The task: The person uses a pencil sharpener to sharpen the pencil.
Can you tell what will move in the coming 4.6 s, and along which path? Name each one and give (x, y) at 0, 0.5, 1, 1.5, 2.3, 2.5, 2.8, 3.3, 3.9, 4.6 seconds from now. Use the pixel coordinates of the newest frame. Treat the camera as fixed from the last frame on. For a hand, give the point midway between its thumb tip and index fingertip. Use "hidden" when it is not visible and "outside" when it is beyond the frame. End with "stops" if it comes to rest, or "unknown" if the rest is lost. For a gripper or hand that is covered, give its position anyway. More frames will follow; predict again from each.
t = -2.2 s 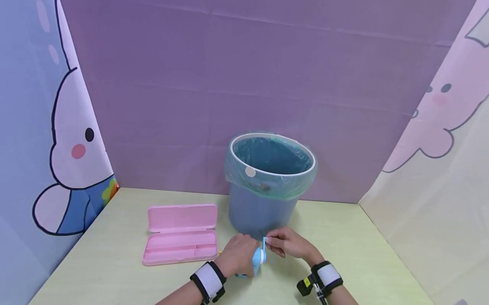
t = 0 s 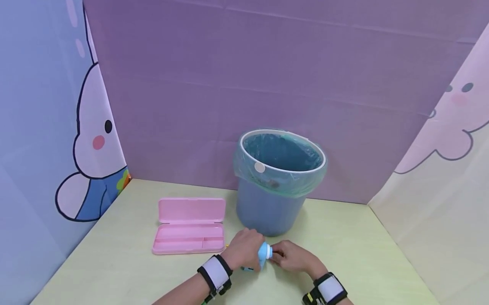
right hand: (267, 254) (269, 259) (269, 263) (270, 266) (272, 270) (272, 268) (273, 266) (275, 261) (275, 254) (275, 247)

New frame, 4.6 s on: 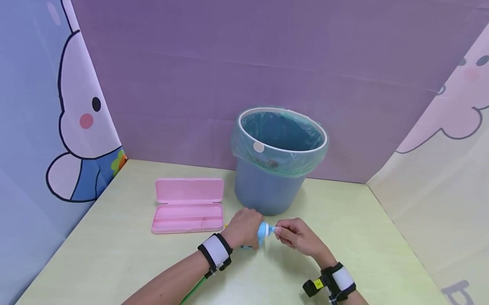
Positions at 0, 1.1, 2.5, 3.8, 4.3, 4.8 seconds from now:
right hand: (273, 229) (271, 219) (270, 217) (268, 224) (267, 231) (267, 237)

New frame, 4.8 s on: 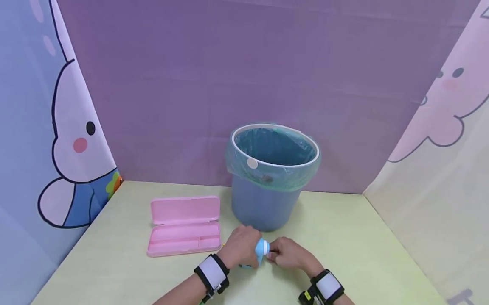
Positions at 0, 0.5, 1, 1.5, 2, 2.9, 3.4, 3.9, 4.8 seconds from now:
right hand: (266, 253) (266, 259) (269, 264) (270, 265) (272, 261) (273, 248) (272, 243) (270, 232) (267, 232)

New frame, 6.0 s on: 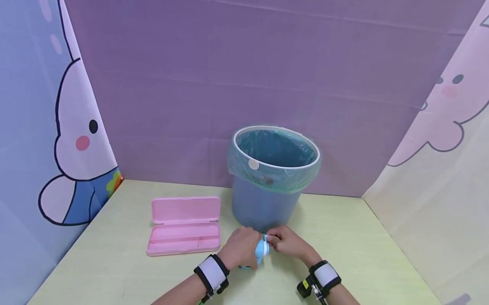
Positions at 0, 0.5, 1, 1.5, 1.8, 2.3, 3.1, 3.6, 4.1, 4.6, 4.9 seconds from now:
right hand: (265, 236) (265, 238) (267, 242) (267, 244) (266, 247) (267, 254) (266, 263) (267, 265) (269, 267) (270, 265) (271, 263)

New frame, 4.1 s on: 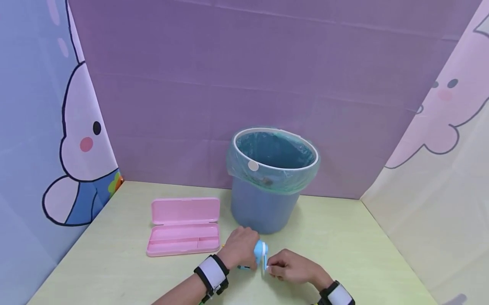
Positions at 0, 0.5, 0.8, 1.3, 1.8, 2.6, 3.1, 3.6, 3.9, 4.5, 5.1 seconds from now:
right hand: (268, 267) (269, 265) (270, 263) (271, 257) (271, 251) (269, 237) (267, 233) (266, 234) (265, 236) (264, 244) (264, 251)

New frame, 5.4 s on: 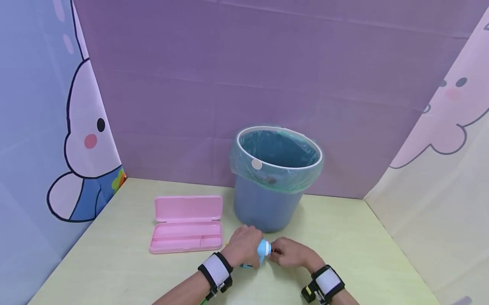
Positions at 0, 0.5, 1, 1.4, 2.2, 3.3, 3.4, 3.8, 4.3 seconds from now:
right hand: (268, 252) (269, 264) (269, 265) (271, 265) (275, 257) (274, 238) (274, 237) (272, 233) (271, 232)

